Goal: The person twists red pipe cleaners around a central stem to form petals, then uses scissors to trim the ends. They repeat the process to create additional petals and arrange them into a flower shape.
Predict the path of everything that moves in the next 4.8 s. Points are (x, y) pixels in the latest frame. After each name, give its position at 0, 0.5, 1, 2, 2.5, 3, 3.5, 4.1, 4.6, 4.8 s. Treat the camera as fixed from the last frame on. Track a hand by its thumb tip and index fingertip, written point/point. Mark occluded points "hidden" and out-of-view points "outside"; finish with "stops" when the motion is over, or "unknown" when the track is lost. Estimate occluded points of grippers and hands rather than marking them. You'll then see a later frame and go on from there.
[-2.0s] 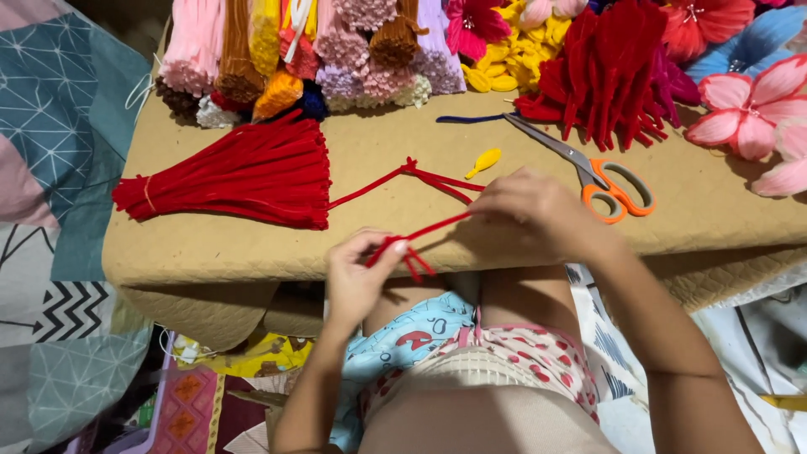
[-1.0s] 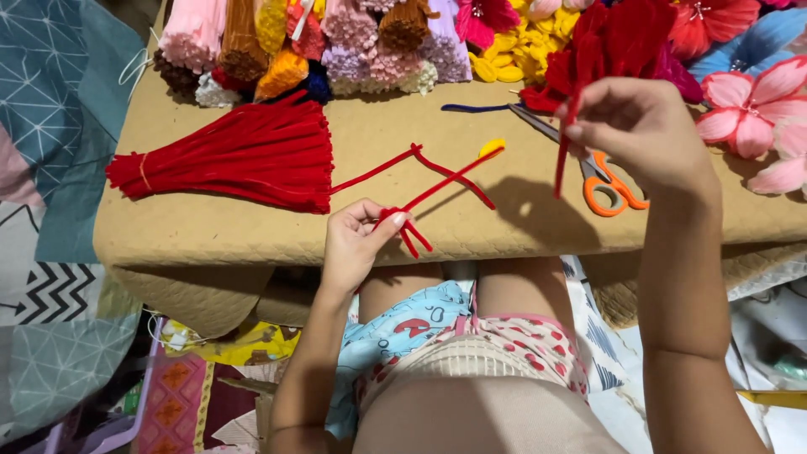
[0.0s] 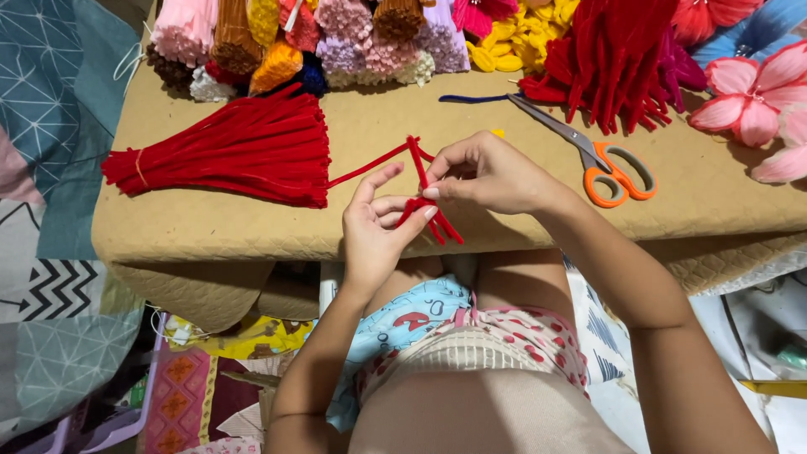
red pipe cleaner petal with long stem: (421, 207) (412, 204) (421, 216) (411, 203) (421, 211) (430, 200) (414, 194) (344, 221) (394, 230) (401, 227)
short red pipe cleaner: (424, 184) (412, 189) (437, 216) (411, 186) hidden hidden hidden hidden hidden hidden
short red pipe cleaner: (369, 166) (369, 166) (369, 166) (369, 166) (369, 166) (369, 166) (369, 166) (369, 166) (484, 131) (539, 113)
left hand: (433, 212)/(399, 167) (422, 209)/(382, 156) (421, 218)/(397, 162) (415, 211)/(386, 157) (421, 216)/(391, 154) (421, 197)/(390, 159) (434, 211)/(414, 180) (344, 226)/(346, 221) (392, 234)/(399, 230) (401, 232)/(406, 227)
right hand: (430, 198)/(425, 194) (429, 196)/(421, 192) (430, 205)/(432, 205) (434, 188)/(424, 191) (429, 202)/(433, 202) (454, 193)/(445, 196) (429, 211)/(440, 209) (432, 143)/(432, 136) (474, 87)/(458, 71) (587, 68)/(598, 51)

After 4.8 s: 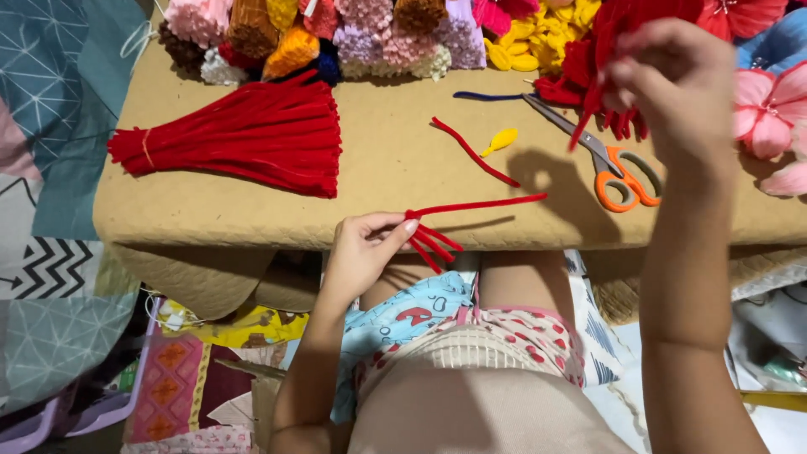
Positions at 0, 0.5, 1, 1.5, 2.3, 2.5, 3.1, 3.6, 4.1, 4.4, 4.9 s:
red pipe cleaner petal with long stem: (414, 221) (450, 237) (454, 234) (445, 230) (443, 228) (449, 228) (447, 222) (446, 213) (443, 220) (439, 221) (434, 223)
short red pipe cleaner: (593, 106) (457, 212) (453, 201) (440, 196) (477, 238) (475, 225) (442, 187) hidden hidden hidden hidden
left hand: (413, 225)/(417, 221) (454, 247)/(455, 240) (454, 244)/(454, 239) (448, 235)/(450, 236) (445, 229)/(448, 230) (448, 234)/(448, 233) (447, 222)/(445, 228) (444, 218)/(441, 223) (440, 226)/(438, 232) (442, 223)/(441, 221) (436, 223)/(429, 228)
right hand: (612, 70)/(625, 54) (458, 233)/(455, 228) (452, 224)/(450, 220) (456, 226)/(447, 214) (463, 220)/(447, 219) (459, 219)/(449, 216) (459, 211)/(454, 205) (462, 220)/(466, 200) (456, 222)/(448, 204) (451, 226)/(447, 214) (466, 223)/(463, 214)

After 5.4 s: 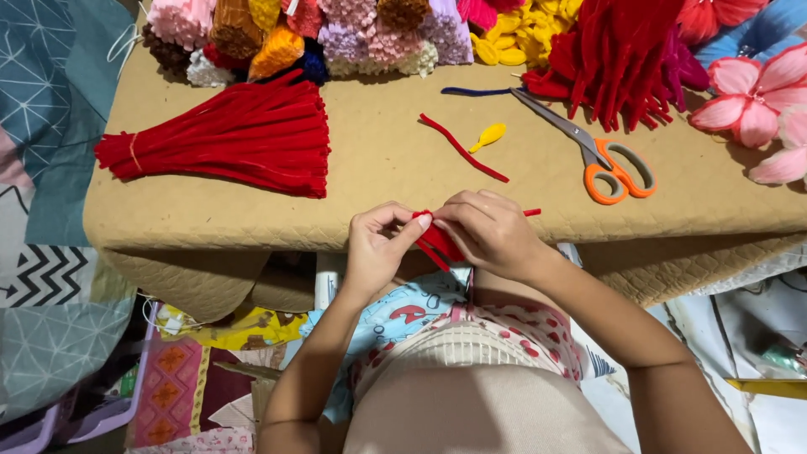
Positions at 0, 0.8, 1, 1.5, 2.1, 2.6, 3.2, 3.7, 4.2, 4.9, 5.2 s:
red pipe cleaner petal with long stem: (429, 227) (371, 231) (420, 254) (454, 243) (447, 263) (451, 262) (444, 253) (438, 246) (442, 260) stops
short red pipe cleaner: (463, 153) (463, 153) (464, 153) (446, 180) (471, 203) (469, 205) (453, 201) (445, 203) (452, 200) (463, 196) (457, 203)
left hand: (431, 222)/(427, 229) (378, 231)/(377, 225) (422, 253)/(424, 247) (463, 243)/(463, 238) (453, 266)/(453, 262) (454, 265)/(456, 264) (448, 254)/(447, 251) (439, 249)/(440, 244) (446, 262)/(448, 257) stops
right hand: (436, 220)/(436, 217) (516, 125)/(513, 119) (463, 171)/(472, 160) (448, 203)/(441, 194) (477, 158)/(476, 166) (472, 170)/(468, 168) (458, 184)/(448, 173) (465, 174)/(457, 160) (446, 212)/(440, 206) (442, 227)/(439, 210) (456, 212)/(449, 203)

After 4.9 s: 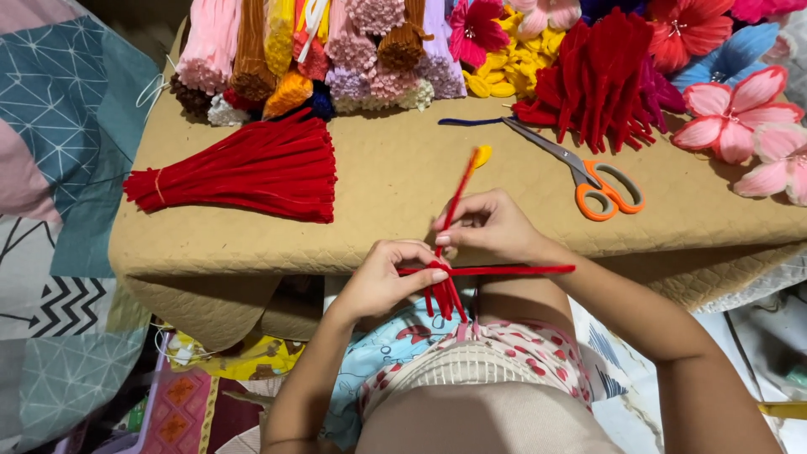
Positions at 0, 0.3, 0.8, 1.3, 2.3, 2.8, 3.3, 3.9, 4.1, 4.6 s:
red pipe cleaner petal with long stem: (439, 274) (440, 272) (412, 244) (422, 244) (428, 248) (427, 245) (421, 243) stops
short red pipe cleaner: (451, 212) (447, 217) (551, 124) (443, 264) (435, 220) (430, 217) (424, 213) (445, 236) (453, 244) (438, 225)
left hand: (447, 278)/(448, 271) (445, 278)/(445, 270) (413, 242)/(411, 243) (428, 245)/(424, 232) (434, 249)/(415, 212) (440, 244)/(411, 201) (434, 243)/(406, 196) (427, 251)/(405, 193) stops
right hand: (440, 245)/(436, 229) (452, 231)/(445, 223) (557, 125)/(546, 113) (450, 266)/(441, 264) (440, 239)/(434, 234) (436, 235)/(431, 228) (433, 231)/(428, 214) (438, 237)/(437, 237) (442, 233)/(430, 236) (438, 234)/(438, 233)

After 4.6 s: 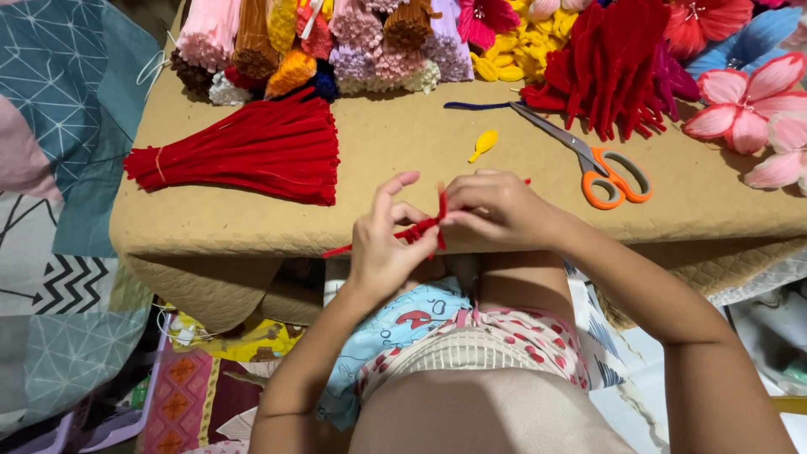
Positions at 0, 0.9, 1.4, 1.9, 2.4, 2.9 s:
red pipe cleaner petal with long stem: (424, 230) (423, 227) (436, 219) (444, 224) (436, 234) (454, 270)
left hand: (433, 234)/(413, 177) (431, 226)/(418, 199) (435, 223)/(400, 174) (448, 239)/(455, 227) (479, 233)/(480, 263) (480, 288)/(492, 312)
right hand: (443, 218)/(443, 217) (443, 211)/(446, 211) (447, 216)/(448, 215) (457, 218)/(456, 220) (445, 225)/(441, 219) (462, 259)/(440, 253)

